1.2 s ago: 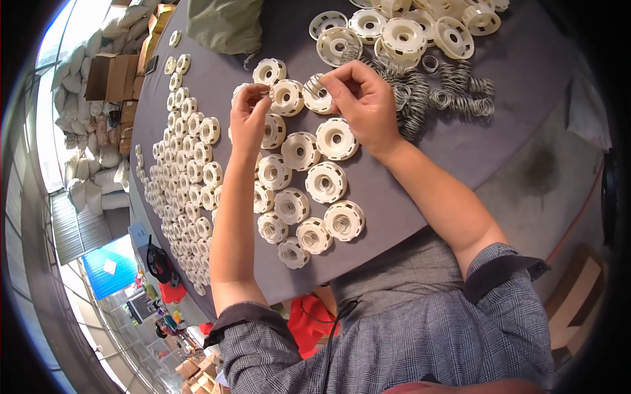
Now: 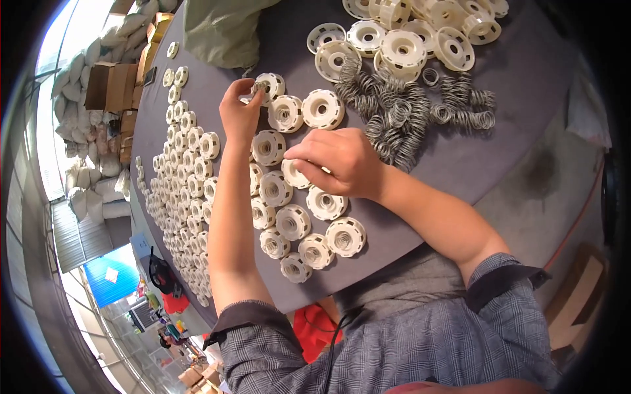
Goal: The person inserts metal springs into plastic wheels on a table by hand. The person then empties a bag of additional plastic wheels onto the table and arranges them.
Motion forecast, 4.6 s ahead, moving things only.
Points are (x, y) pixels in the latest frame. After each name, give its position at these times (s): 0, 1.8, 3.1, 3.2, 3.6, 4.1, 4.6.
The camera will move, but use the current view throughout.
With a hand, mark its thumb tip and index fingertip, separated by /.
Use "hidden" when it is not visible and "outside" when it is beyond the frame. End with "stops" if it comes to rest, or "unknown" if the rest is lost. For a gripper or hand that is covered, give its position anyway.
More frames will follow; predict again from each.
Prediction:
tangled bunch of metal springs: hidden (393, 170) (378, 169) (373, 178) (367, 185) (384, 166) (367, 182)
metal coil spring: hidden hidden hidden hidden hidden (317, 172) (349, 187)
left hand: (261, 89)/(251, 81) (319, 115)/(315, 109) (333, 184)/(329, 168) (353, 191)/(350, 169) (356, 195)/(347, 191) (310, 182)/(310, 176) (353, 201)/(338, 187)
right hand: (296, 161)/(293, 155) (375, 161)/(375, 153) (372, 185)/(371, 156) (369, 189)/(365, 162) (368, 192)/(359, 175) (373, 181)/(372, 161) (362, 191)/(352, 179)

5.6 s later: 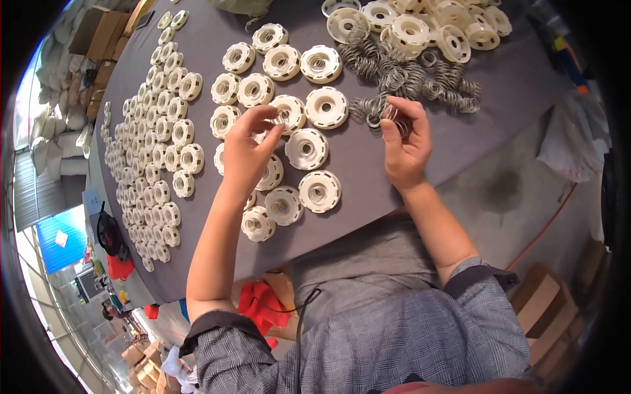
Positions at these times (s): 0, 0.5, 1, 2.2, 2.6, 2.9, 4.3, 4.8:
tangled bunch of metal springs: (396, 118) (395, 122) (394, 123) (384, 124) (392, 124) (400, 126) hidden hidden
metal coil spring: hidden hidden hidden (335, 115) (323, 108) (325, 108) (317, 98) hidden
white plastic wheel: (319, 191) (319, 191) (319, 191) (319, 191) (319, 191) (319, 191) (320, 184) (272, 180)
white plastic wheel: (284, 205) (284, 205) (284, 205) (284, 205) (284, 205) (284, 205) (282, 199) (245, 200)
white plastic wheel: (257, 224) (257, 224) (257, 224) (257, 224) (257, 224) (257, 224) (255, 219) (225, 221)
white plastic wheel: (307, 149) (307, 149) (307, 149) (307, 149) (307, 149) (307, 149) (307, 145) (254, 147)
white plastic wheel: (266, 172) (266, 172) (266, 172) hidden hidden hidden (265, 165) (230, 169)
white plastic wheel: (242, 191) (242, 191) (242, 191) (242, 191) hidden hidden (243, 184) (219, 187)
white plastic wheel: (229, 158) (229, 158) (229, 158) (229, 158) (229, 158) (229, 158) (229, 158) (207, 147)
white plastic wheel: (250, 133) (250, 133) (250, 133) (250, 133) (250, 133) (250, 133) (250, 133) (231, 125)
left hand: (280, 127)/(273, 112) (276, 117)/(271, 99) (278, 122)/(277, 102) (333, 131)/(332, 108) (322, 117)/(320, 97) (322, 114)/(322, 98) (292, 223)/(235, 186) (261, 219)/(211, 191)
right hand: (379, 118)/(387, 100) (375, 122)/(385, 104) (374, 123)/(384, 105) (370, 126)/(364, 113) (382, 122)/(375, 112) (393, 130)/(391, 106) (322, 204)/(300, 144) (277, 198)/(245, 150)

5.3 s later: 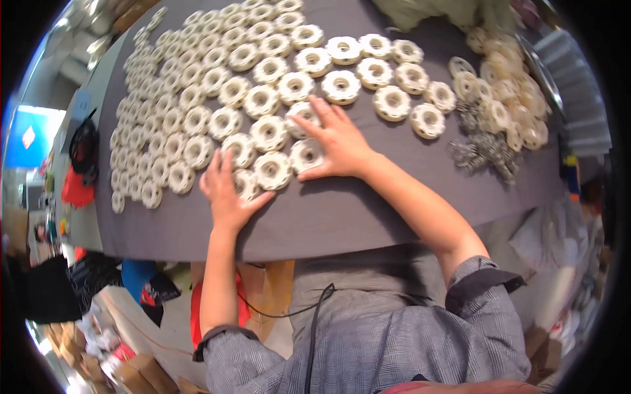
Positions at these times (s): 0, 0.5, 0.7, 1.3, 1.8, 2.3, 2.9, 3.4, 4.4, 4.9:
green woven sack: (439, 13) (439, 13) (439, 13) (439, 13) (439, 13) (439, 13) (439, 13) (439, 13) (439, 13) outside
white plastic wheel: (244, 185) hidden hidden hidden (245, 203) (245, 203) (245, 203) (245, 203) hidden hidden
white plastic wheel: (238, 151) (227, 159) (227, 159) (227, 159) (227, 159) (227, 159) (227, 159) (227, 159) hidden hidden
white plastic wheel: (340, 87) (340, 87) (340, 87) (312, 90) (292, 94) (292, 91) (292, 91) (292, 91) hidden hidden
white plastic wheel: (392, 102) (392, 102) (392, 102) (354, 95) (327, 98) (326, 100) (326, 100) (326, 100) hidden hidden
white plastic wheel: (427, 120) (427, 120) (423, 117) (381, 98) (351, 88) (361, 90) stops
white plastic wheel: (440, 97) (440, 97) (438, 94) (405, 75) (368, 61) stops
white plastic wheel: (411, 78) (411, 78) (410, 77) (368, 72) (332, 68) (337, 62) (337, 62) (337, 62) hidden hidden
white plastic wheel: (406, 52) (406, 52) (406, 52) (379, 45) (341, 41) (343, 39) (343, 39) (343, 39) hidden hidden
white plastic wheel: (375, 46) (375, 46) (373, 45) (342, 38) (303, 38) (307, 38) (313, 38) hidden hidden hidden
white plastic wheel: (375, 72) (375, 72) (368, 73) hidden hidden hidden (304, 63) (304, 63) hidden hidden
left hand: (270, 195)/(229, 151) (366, 118)/(364, 78) (404, 82)/(405, 54) (380, 59)/(388, 47) (343, 51)/(351, 39) (338, 35)/(342, 17) (265, 219)/(206, 200) (232, 205)/(183, 191) (458, 50)/(476, 8) outside
right hand: (302, 177)/(294, 116) (406, 109)/(428, 84) (404, 104)/(424, 82) (355, 93)/(383, 64) (327, 84)/(348, 54) (398, 97)/(392, 76) (314, 208)/(319, 150) (315, 209)/(324, 161) (515, 168)/(526, 161) (515, 173)/(523, 166)

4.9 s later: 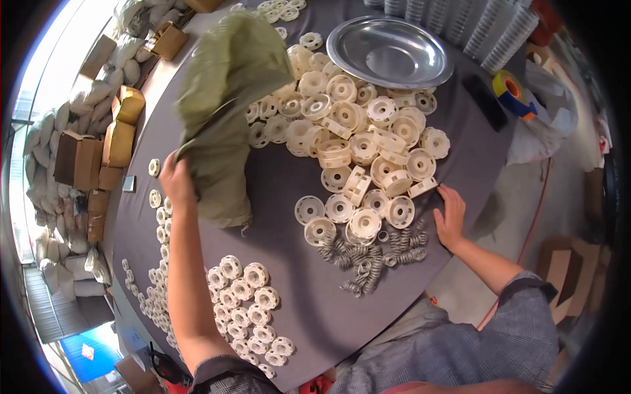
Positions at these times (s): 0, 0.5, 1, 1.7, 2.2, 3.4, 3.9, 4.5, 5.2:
green woven sack: (225, 113) (174, 195) (152, 194) outside (361, 26) (353, 27) stops
white plastic wheel: hidden (193, 180) (193, 180) (193, 180) (193, 180) (193, 180) (218, 208) (256, 254) (256, 254)
white plastic wheel: hidden (236, 153) (236, 153) (236, 153) (236, 153) (236, 153) (267, 199) (290, 230) (290, 230)
white plastic wheel: hidden hidden hidden hidden (236, 125) (236, 125) (279, 174) (308, 196) (308, 196)
white plastic wheel: hidden hidden hidden hidden (221, 124) (221, 124) (260, 168) (286, 204) (286, 204)
white plastic wheel: hidden hidden hidden hidden (206, 146) (220, 148) (250, 193) (269, 231) (269, 231)
white plastic wheel: hidden hidden hidden hidden (194, 129) (209, 129) (247, 169) (265, 213) (265, 213)
white plastic wheel: hidden hidden hidden hidden (217, 109) (217, 109) (257, 146) (276, 183) (276, 183)
white plastic wheel: hidden hidden hidden hidden (214, 90) (223, 94) (254, 121) (243, 144) (243, 144)
white plastic wheel: hidden hidden hidden hidden (226, 98) (243, 98) (278, 138) (292, 171) (292, 171)
left hand: (180, 156)/(181, 148) (134, 239)/(140, 228) (109, 240)/(107, 208) (256, 176)/(247, 127) (265, 224)/(260, 211) (223, 130)/(210, 118) (254, 177)/(240, 154) (237, 192)/(215, 173) (231, 197)/(212, 178)
right hand: (433, 210)/(440, 189) (439, 209)/(446, 187) (431, 207)/(449, 183) outside (441, 37)/(433, 14) (240, 112)/(225, 93) (272, 143)/(253, 126) (302, 44)/(313, 29) (269, 54)/(274, 37)

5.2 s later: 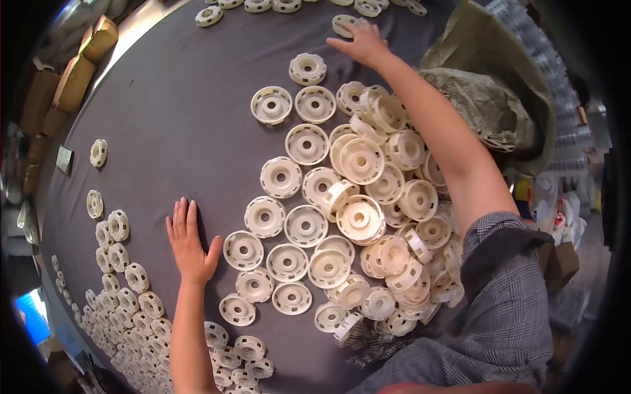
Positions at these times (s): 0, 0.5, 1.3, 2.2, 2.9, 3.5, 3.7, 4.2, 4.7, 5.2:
white plastic wheel: (281, 177) (281, 177) (216, 214) hidden hidden hidden hidden hidden hidden hidden
white plastic wheel: (345, 26) (282, 85) hidden hidden hidden hidden hidden hidden hidden hidden
left hand: (218, 237)/(191, 202) (225, 236)/(191, 199) (229, 220)/(200, 187) (276, 285)/(251, 252) (293, 282)/(283, 255) outside (292, 379)/(261, 384) (279, 387)/outside outside (232, 392)/outside
right hand: (326, 42)/(339, 22) (295, 126)/(286, 103) (230, 176)/(222, 144) (289, 255)/(283, 240) (377, 285)/(375, 259) (396, 373)/(402, 357) (335, 382)/(329, 374) (316, 383)/(312, 385) (268, 389)/(249, 382) (242, 385)/(220, 378)

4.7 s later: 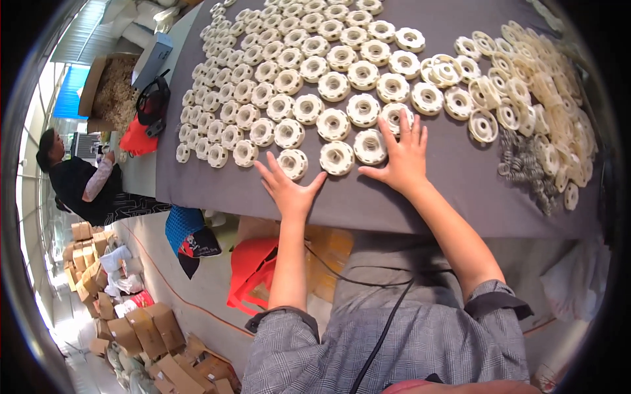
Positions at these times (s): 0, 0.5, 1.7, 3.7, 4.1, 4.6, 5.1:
white plastic wheel: (427, 98) (427, 98) (427, 98) (451, 151) (453, 173) (464, 181) (464, 181)
white plastic wheel: hidden hidden (396, 87) (422, 117) (420, 170) (417, 179) (417, 179)
white plastic wheel: (483, 126) (483, 126) (483, 126) (483, 126) (483, 126) (484, 131) (437, 143)
left hand: (324, 175)/(266, 153) (305, 158)/(253, 139) (415, 129)/(398, 76) (406, 106)/(407, 105) (416, 154)/(420, 144) (464, 141)/(472, 134) (451, 112)/(456, 92)
right hand: (363, 171)/(379, 118) (336, 149)/(345, 101) (423, 158)/(435, 155) (443, 146)/(451, 150) (449, 182)/(451, 169) (494, 139)/(495, 135) (447, 156)/(452, 145)

